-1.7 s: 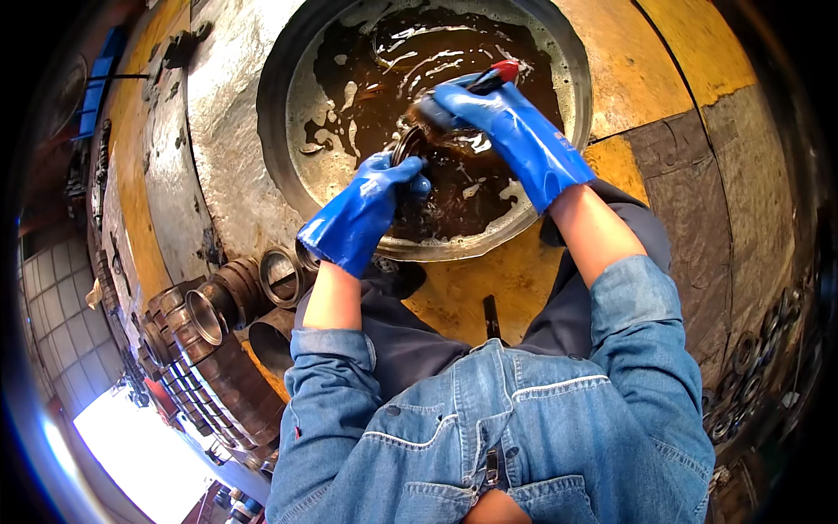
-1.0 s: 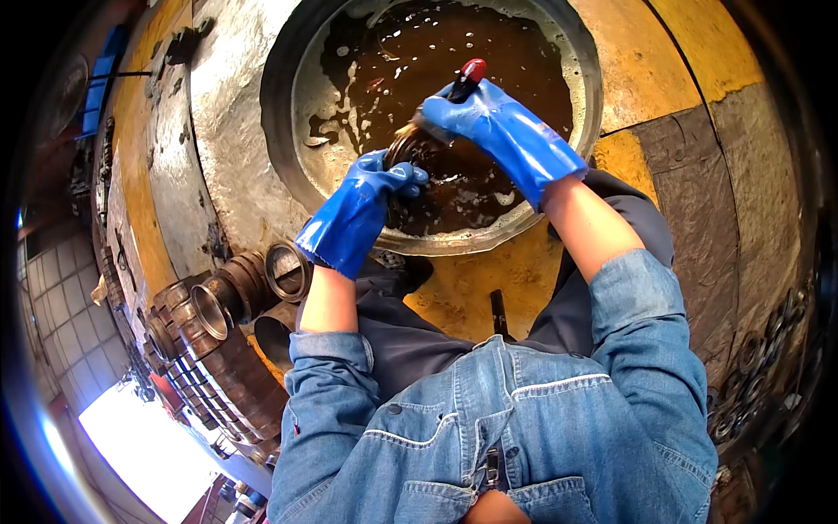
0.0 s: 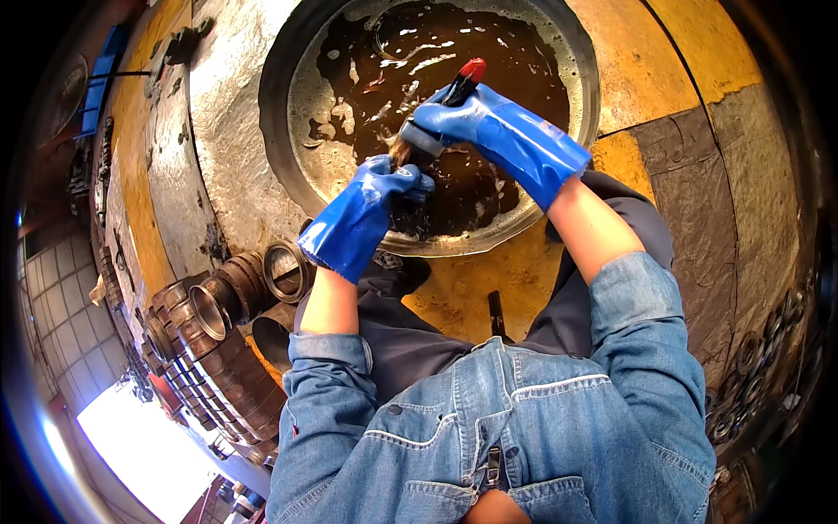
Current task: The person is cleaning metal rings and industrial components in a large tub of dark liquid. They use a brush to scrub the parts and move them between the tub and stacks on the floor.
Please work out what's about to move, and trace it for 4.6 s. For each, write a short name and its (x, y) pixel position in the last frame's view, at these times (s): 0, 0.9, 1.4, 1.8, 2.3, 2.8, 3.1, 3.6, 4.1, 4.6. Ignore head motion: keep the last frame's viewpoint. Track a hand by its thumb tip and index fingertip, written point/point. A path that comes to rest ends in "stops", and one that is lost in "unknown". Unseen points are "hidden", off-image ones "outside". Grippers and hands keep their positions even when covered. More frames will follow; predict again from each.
brush with red-tipped black handle: (435, 115) (497, 81) (428, 119) (425, 122) (487, 98) (463, 90) (438, 101) (452, 97) (509, 77) (428, 114)
bunch of dark metal rings: (407, 173) (416, 127) (401, 169) (404, 170) (418, 154) (398, 148) (400, 153) (408, 149) (407, 121) (392, 155)
left hand: (418, 168)/(424, 166) (432, 154)/(438, 145) (406, 153)/(413, 143) (402, 165)/(408, 148) (427, 152)/(431, 151) (407, 158)/(416, 155) (406, 166)/(413, 153) (411, 165)/(418, 156) (432, 151)/(434, 140) (407, 164)/(412, 150)
right hand: (417, 120)/(425, 133) (482, 89)/(490, 101) (418, 115)/(431, 131) (410, 119)/(413, 133) (475, 100)/(486, 106) (440, 95)/(446, 105) (425, 105)/(432, 119) (441, 104)/(452, 115) (498, 80)/(505, 90) (412, 111)/(418, 124)

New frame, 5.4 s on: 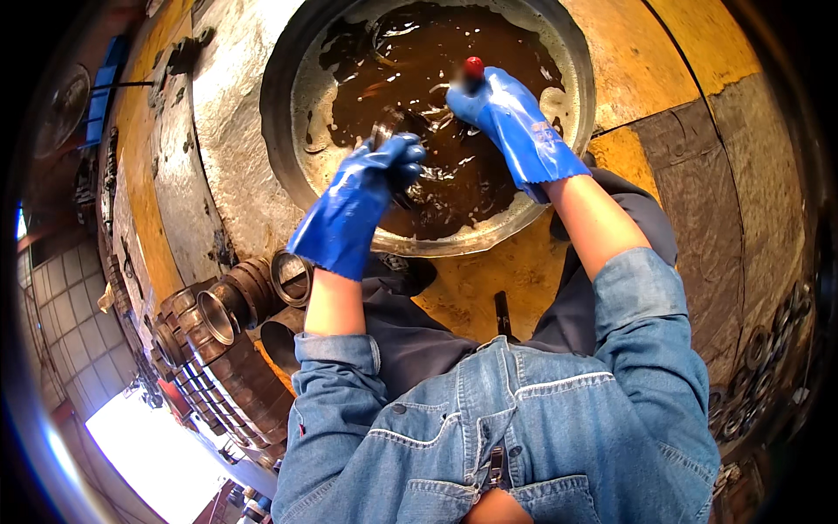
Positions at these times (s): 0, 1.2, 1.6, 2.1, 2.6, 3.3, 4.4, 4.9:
brush with red-tipped black handle: (470, 84) hidden (352, 119) stops
bunch of dark metal rings: (393, 155) (368, 138) (386, 132) (392, 118) (386, 110) (397, 119) (381, 111) (347, 117)
left hand: (396, 137)/(408, 136) (337, 125)/(365, 111) (324, 122)/(356, 101) (335, 119)/(361, 101) (335, 116)/(361, 108) (331, 116)/(367, 105) (333, 119)/(346, 108) (299, 130)/(324, 106)
right hand: (457, 93)/(471, 103) (484, 97)/(498, 93) (442, 138)/(457, 151) (453, 105)/(456, 122) (448, 63)/(421, 80) (443, 110)/(455, 133) (451, 63)/(435, 78) (502, 15)/(479, 31)

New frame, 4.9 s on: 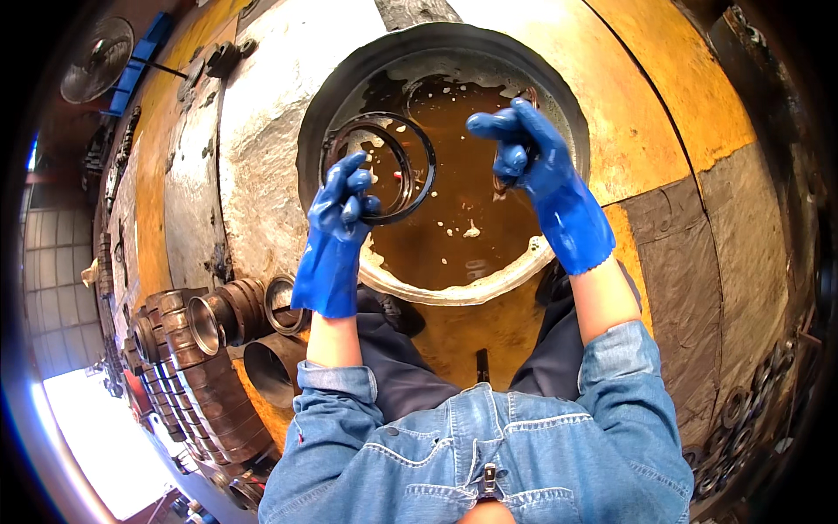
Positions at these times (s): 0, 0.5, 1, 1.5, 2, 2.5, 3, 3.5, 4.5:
bunch of dark metal rings: (380, 168) (381, 164) (410, 171) (395, 178) (382, 163) (414, 172) stops
bunch of thin coppery metal rings: (513, 147) (490, 149) (472, 151) (465, 126) (483, 186) (483, 174) (503, 132) (500, 138) (521, 117)
left hand: (336, 169)/(361, 153) (329, 169)/(347, 152) (353, 172)/(384, 160) (344, 165)/(369, 151) (336, 168)/(349, 148) (387, 176)/(404, 171) (380, 172)/(389, 158) stops
right hand: (525, 104)/(504, 116) (461, 137)/(445, 154) (458, 152)/(459, 167) (515, 107)/(492, 106) (471, 128)/(456, 152) (467, 138)/(436, 155) (463, 144)/(463, 160) (473, 139)/(467, 152) (535, 98)/(517, 90)

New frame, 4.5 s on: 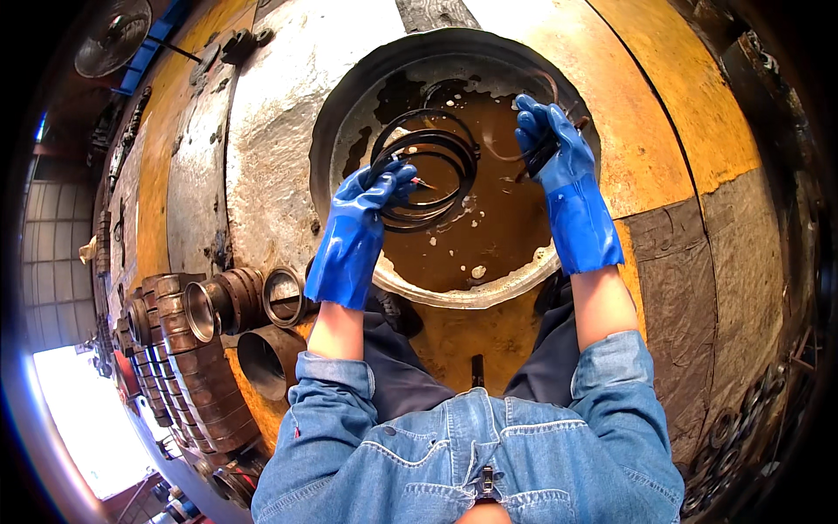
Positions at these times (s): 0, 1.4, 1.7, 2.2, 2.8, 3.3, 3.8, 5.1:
bunch of dark metal rings: (423, 172) (417, 175) (436, 175) (441, 172) (408, 175) (203, 265) (355, 419) hidden
bunch of thin coppery metal rings: (534, 128) (489, 155) (518, 143) (532, 145) (562, 117) (532, 148) (535, 182) (447, 220)
left hand: (387, 175)/(395, 161) (385, 168)/(391, 156) (410, 179)/(410, 160) (411, 176)/(412, 159) (376, 170)/(384, 153) (186, 275)/(188, 262) (329, 408)/(332, 406) (422, 199)/(441, 208)
right hand: (550, 110)/(532, 101) (468, 156)/(454, 165) (491, 144)/(477, 151) (496, 140)/(494, 145) (525, 133)/(522, 144) (503, 160)/(492, 166) (527, 183)/(521, 185) (438, 250)/(458, 258)

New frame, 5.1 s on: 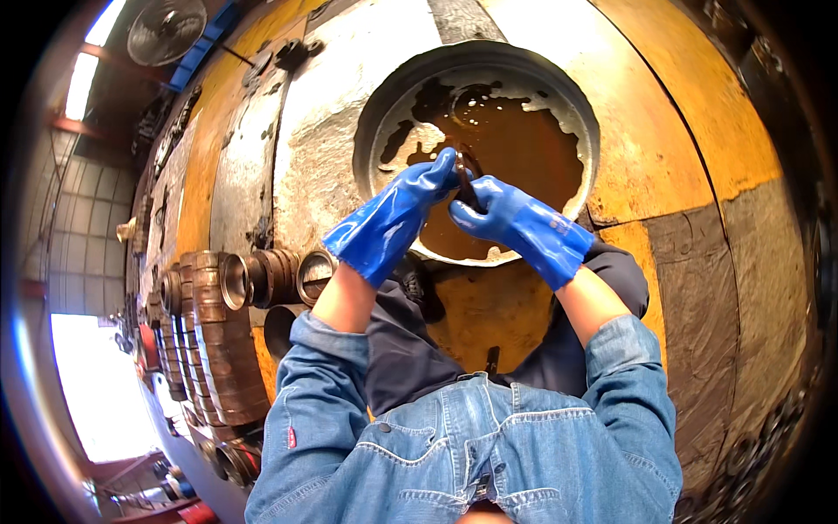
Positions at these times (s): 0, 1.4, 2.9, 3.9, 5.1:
bunch of thin coppery metal rings: (467, 181) (327, 250) hidden hidden hidden
left hand: (446, 158)/(464, 174) (338, 251)/(346, 252) (353, 230)/(355, 229) (415, 149)/(430, 149) (380, 151)/(398, 145)
right hand: (459, 206)/(477, 218) (506, 235)/(503, 221) (503, 234)/(508, 214) (469, 123)/(484, 113) (456, 116)/(467, 118)

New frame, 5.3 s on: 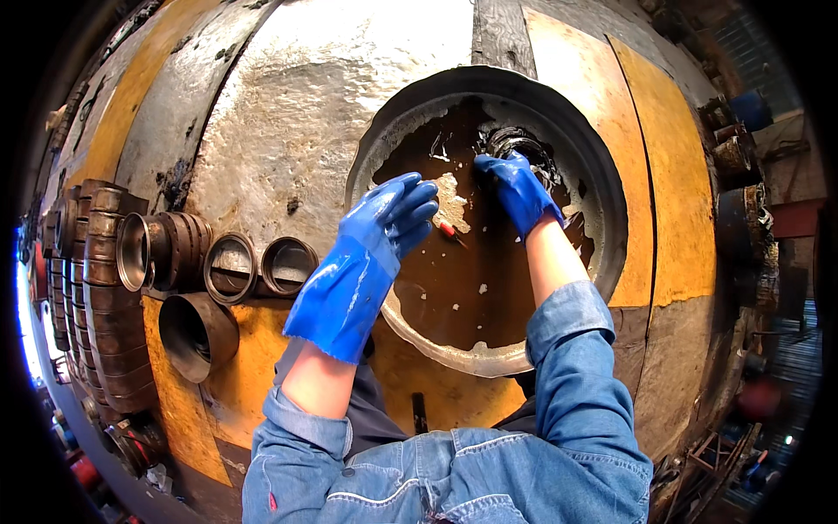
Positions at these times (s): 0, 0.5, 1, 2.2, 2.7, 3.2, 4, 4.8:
bundle of wet steel rings: (508, 155) (545, 206) (466, 316) (433, 306) (425, 301) (431, 293) (441, 300) (451, 285)
left hand: (392, 184)/(412, 179) (402, 173)/(422, 166) (367, 167)/(388, 160) (370, 172)/(394, 165) (371, 173)/(396, 164) (379, 166)/(403, 159) (377, 171)/(402, 165) (368, 169)/(395, 162)
right hand: (482, 160)/(486, 166) (552, 202)/(544, 199) (469, 318)/(470, 317) (422, 300)/(424, 298) (416, 298)/(426, 295) (429, 295)/(438, 290) (444, 299)/(457, 289) (466, 315)/(467, 309)

